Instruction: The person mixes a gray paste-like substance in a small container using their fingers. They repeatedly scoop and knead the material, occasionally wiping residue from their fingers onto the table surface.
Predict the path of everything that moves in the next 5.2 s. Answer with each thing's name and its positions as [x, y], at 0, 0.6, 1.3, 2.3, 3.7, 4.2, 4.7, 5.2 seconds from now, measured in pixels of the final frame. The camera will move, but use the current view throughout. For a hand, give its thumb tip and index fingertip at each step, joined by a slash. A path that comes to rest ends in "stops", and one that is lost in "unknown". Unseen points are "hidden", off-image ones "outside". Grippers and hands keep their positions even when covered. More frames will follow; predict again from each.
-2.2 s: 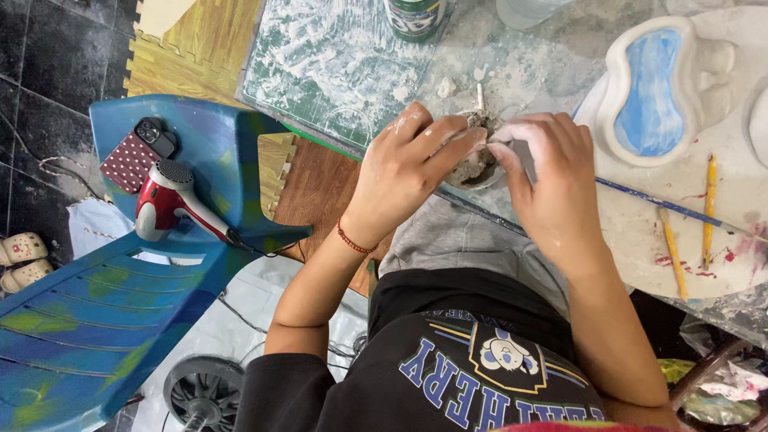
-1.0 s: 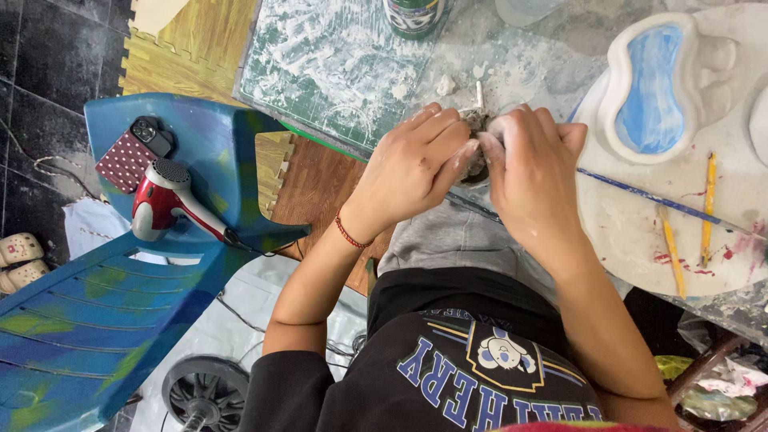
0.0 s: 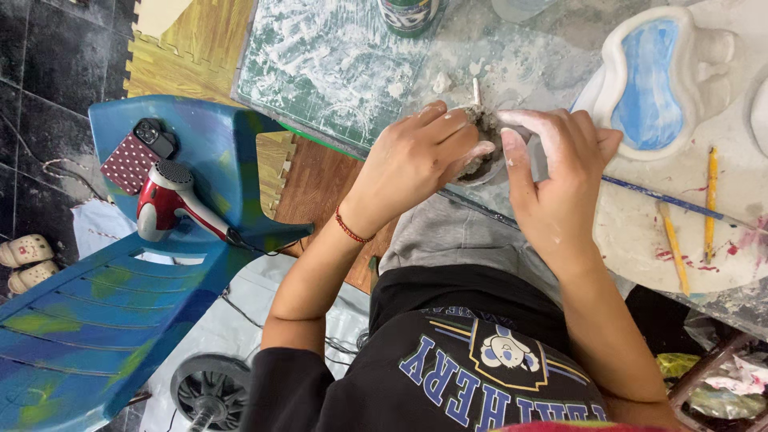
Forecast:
small white plaster lump: [440, 83] [440, 83] [440, 83] [422, 79] [473, 153] [479, 143] [487, 132] [480, 134]
left hand: [487, 152]/[464, 147] [478, 161]/[473, 145] [417, 126]/[426, 120] [425, 96]/[423, 64] [467, 149]/[472, 150] [477, 143]/[472, 142] [486, 141]/[482, 135] [479, 137]/[467, 126]
right hand: [503, 135]/[505, 126] [496, 153]/[501, 137] [483, 172]/[485, 162] [485, 155]/[511, 151] [473, 153]/[483, 159] [493, 139]/[476, 154] [509, 130]/[484, 146] [489, 142]/[502, 152]

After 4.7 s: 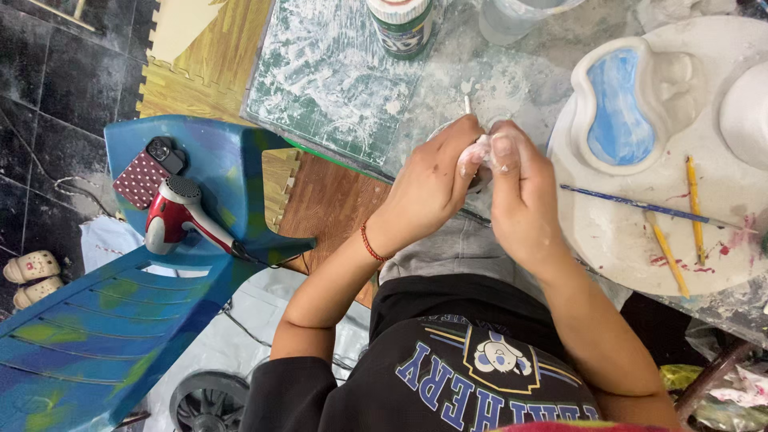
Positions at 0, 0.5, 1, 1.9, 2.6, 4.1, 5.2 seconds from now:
left hand: [481, 151]/[478, 147] [475, 148]/[464, 138] [492, 174]/[480, 154] [481, 142]/[480, 152] [480, 153]/[471, 148] [467, 147]/[464, 145] [469, 153]/[464, 150]
right hand: [502, 140]/[480, 156] [484, 153]/[497, 162] [528, 186]/[542, 182] [482, 174]/[492, 164] [479, 171]/[486, 157] [474, 159]/[489, 170] [473, 162]/[477, 156]

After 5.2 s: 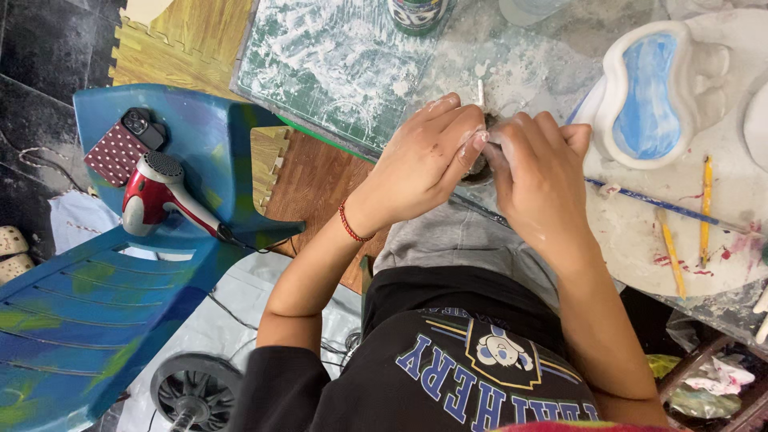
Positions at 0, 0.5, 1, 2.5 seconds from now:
left hand: [485, 140]/[478, 136] [489, 141]/[485, 135] [479, 159]/[488, 134] [474, 149]/[526, 122]
right hand: [484, 148]/[490, 143] [501, 155]/[506, 134] [510, 148]/[519, 118] [527, 143]/[554, 117]

